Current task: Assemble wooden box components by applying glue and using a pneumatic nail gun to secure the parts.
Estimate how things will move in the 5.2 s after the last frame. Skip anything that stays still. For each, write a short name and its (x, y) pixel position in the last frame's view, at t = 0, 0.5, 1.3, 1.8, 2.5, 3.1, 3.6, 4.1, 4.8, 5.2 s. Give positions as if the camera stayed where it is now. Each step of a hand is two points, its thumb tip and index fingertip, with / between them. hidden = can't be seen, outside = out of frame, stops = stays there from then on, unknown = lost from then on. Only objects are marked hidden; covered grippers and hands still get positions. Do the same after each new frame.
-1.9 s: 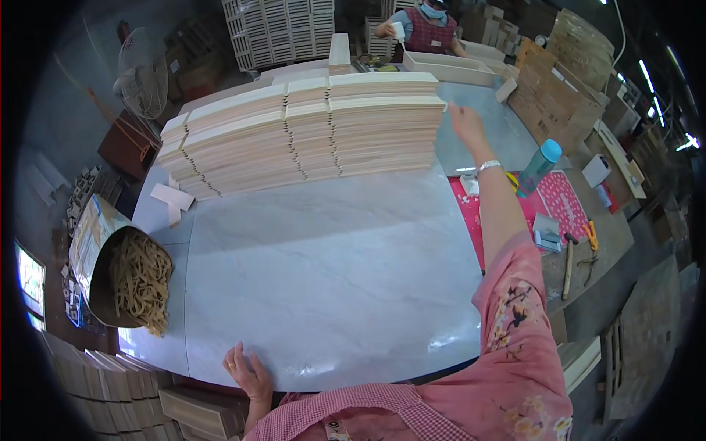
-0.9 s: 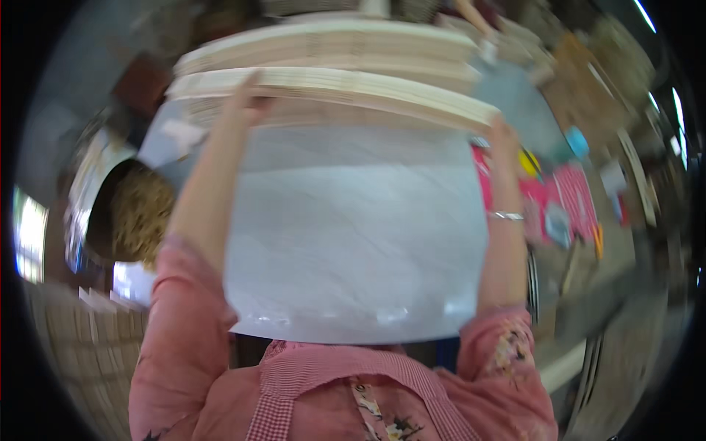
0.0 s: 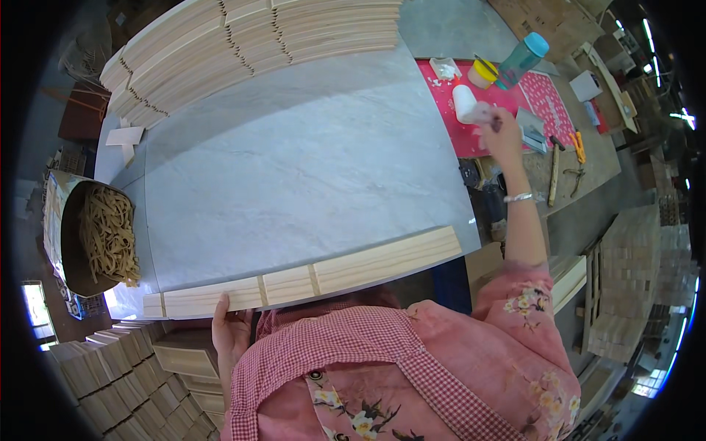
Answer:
bundle of grooved wooden strips: (300, 282) (300, 283) (299, 288) (302, 280) (306, 292) (305, 281) (289, 269) (280, 281) (278, 291) (289, 300)
pink cloth rag: (483, 116) (412, 99) (422, 87) (318, 133) (445, 108) (401, 112) (227, 245) (180, 270) (168, 241) (226, 100)
left hand: (221, 298)/(228, 293) (221, 296)/(229, 291) (221, 297)/(230, 294) (228, 295)/(235, 293) (221, 298)/(230, 295) (221, 299)/(230, 295) (235, 297)/(240, 295) (229, 301)/(231, 293) (238, 306)/(235, 296) (235, 313)/(234, 306)
right hand: (480, 130)/(482, 126) (426, 111)/(424, 104) (437, 87)/(435, 87) (325, 151)/(321, 144) (452, 128)/(447, 121) (405, 128)/(403, 107) (261, 237)/(243, 234) (212, 255)/(187, 252) (185, 249)/(163, 242) (228, 122)/(227, 103)

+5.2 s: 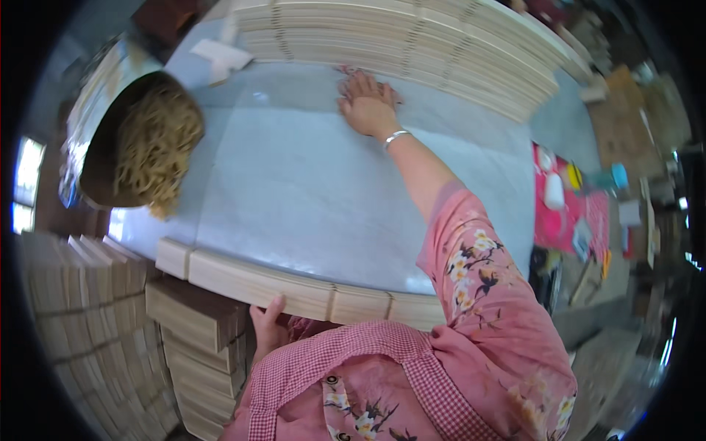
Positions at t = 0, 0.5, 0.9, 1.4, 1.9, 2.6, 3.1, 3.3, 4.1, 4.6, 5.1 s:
bundle of grooved wooden strips: (320, 299) (339, 291) (348, 284) (338, 284) (336, 285) (369, 241) (411, 207) (410, 212) (405, 182) (407, 204) (409, 217)
pink cloth rag: (364, 84) (471, 170) (496, 209) (571, 219) stops
pneumatic nail gun: (543, 273) (543, 273) (543, 273) (543, 273) (543, 273) (544, 277) (567, 282) stops
left hand: (281, 301)/(277, 289) (270, 286)/(269, 276) (264, 276)/(271, 268) (255, 273)/(262, 267) (253, 270)/(259, 264) (286, 231)/(292, 230) (350, 194)/(351, 196) (354, 227)/(346, 218) (298, 178)/(303, 149) (298, 212)/(301, 179) (297, 235)/(296, 203)
right hand: (352, 105)/(358, 85) (452, 182)/(467, 162) (483, 219)/(484, 208) (587, 206)/(587, 208) (558, 219)/(569, 209) (532, 290)/(544, 287) (535, 260)/(554, 240) (505, 249)/(514, 220) (509, 219)/(510, 198) (508, 247)/(510, 223) (502, 261)/(509, 236)

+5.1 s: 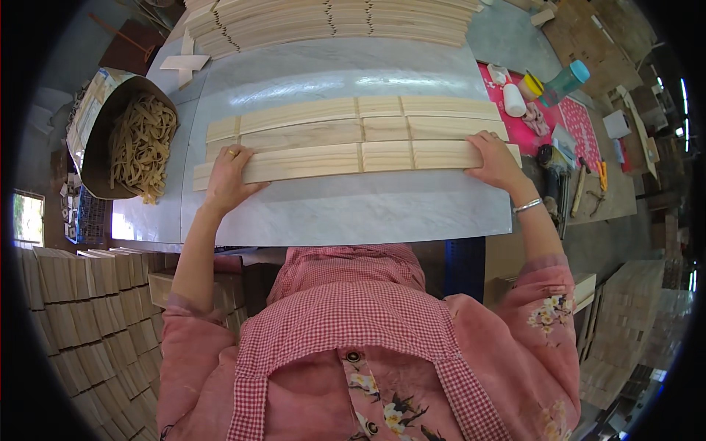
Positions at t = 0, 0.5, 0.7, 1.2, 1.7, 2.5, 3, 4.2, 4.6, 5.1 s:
bundle of grooved wooden strips: (355, 141) (360, 162) (357, 156) (363, 166) (366, 165) (363, 163) (362, 161) (356, 154) stops
left hand: (261, 185)/(254, 156) (262, 222)/(254, 190) (263, 218)/(253, 185) (258, 244)/(244, 211) (247, 246)/(243, 223) (223, 225)/(197, 212) (226, 222)/(199, 210) (210, 174)/(198, 168) (218, 159)/(207, 154) (219, 158)/(206, 152)
right hand: (472, 171)/(469, 143) (474, 206)/(469, 176) (473, 197)/(469, 168) (472, 226)/(474, 195) (468, 231)/(470, 207) (506, 190)/(513, 183) (509, 191)/(513, 184) (510, 152)/(513, 153) (505, 139)/(509, 142) (506, 139)/(509, 141)

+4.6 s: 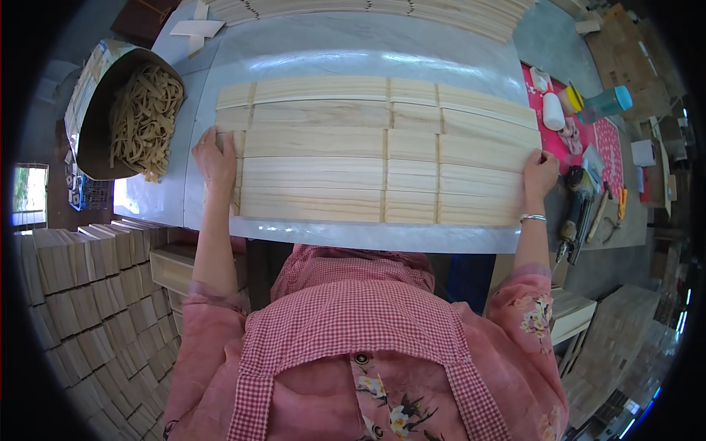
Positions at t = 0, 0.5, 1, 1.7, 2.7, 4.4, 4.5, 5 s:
bundle of grooved wooden strips: (377, 147) (378, 146) (377, 147) (373, 147) (374, 145) (408, 125) (411, 126) (408, 120)
left hand: (228, 136)/(216, 129) (229, 135)/(216, 127) (237, 108)/(224, 102) (237, 107)/(222, 103) (258, 125)/(238, 106) (354, 195)/(356, 140) (353, 195)/(357, 142) (350, 195)/(353, 146)
right hand: (538, 151)/(540, 154) (538, 152)/(541, 154) (531, 127)/(537, 129) (528, 125)/(535, 131) (515, 116)/(526, 113) (533, 186)/(537, 184) stops

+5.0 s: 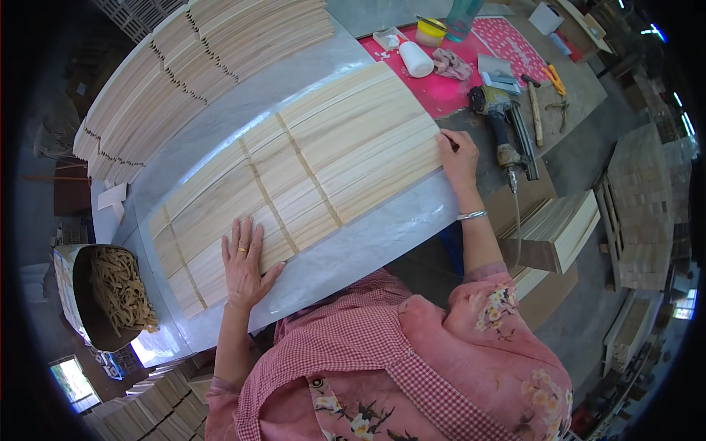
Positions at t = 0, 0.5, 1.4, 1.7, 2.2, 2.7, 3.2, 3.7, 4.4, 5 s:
pink cloth rag: (450, 65) (450, 65) (450, 65) (452, 64) (357, 101) (446, 66) (463, 69) stops
white glue bottle with red nozzle: (415, 58) (415, 58) (320, 139) (336, 141) (340, 153) (339, 150) (407, 125) (433, 71) (423, 71) (439, 88)
left hand: (283, 263)/(260, 226) (282, 263)/(259, 226) (333, 135)/(339, 125) (345, 154)/(325, 138) (345, 167)/(329, 141) (359, 149)/(344, 127) (386, 146)/(374, 122) (380, 210)/(365, 167) unknown
right hand: (441, 138)/(442, 133) (437, 131)/(441, 124) (356, 126)/(358, 111) (439, 69)/(450, 61) (359, 105)/(366, 90) (439, 72)/(453, 58) (420, 126)/(432, 108) (442, 60)/(451, 66) (432, 58)/(444, 63) (449, 77)/(460, 81)

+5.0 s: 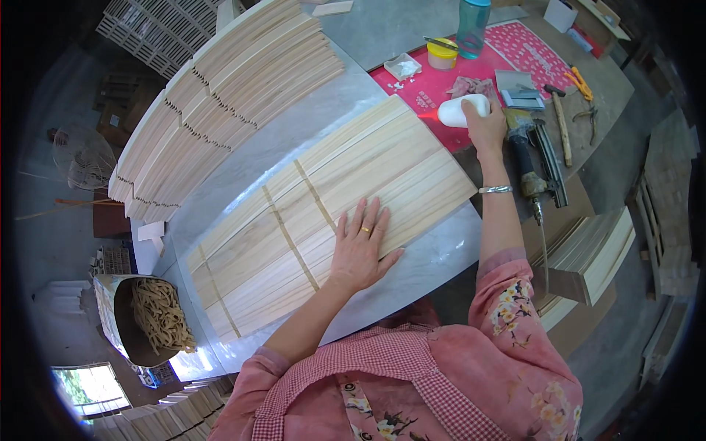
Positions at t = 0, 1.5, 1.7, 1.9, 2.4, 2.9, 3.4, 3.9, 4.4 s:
white glue bottle with red nozzle: (461, 111) (524, 180) (510, 153) (456, 104) (450, 100) (472, 119) (493, 141) (520, 172) (471, 118)
right hand: (466, 103)/(479, 105) (531, 170)/(538, 169) (519, 147)/(523, 151) (462, 94)/(473, 102) (455, 89)/(468, 94) (478, 109)/(488, 109) (499, 132)/(508, 133) (527, 162)/(531, 163) (479, 110)/(489, 114)

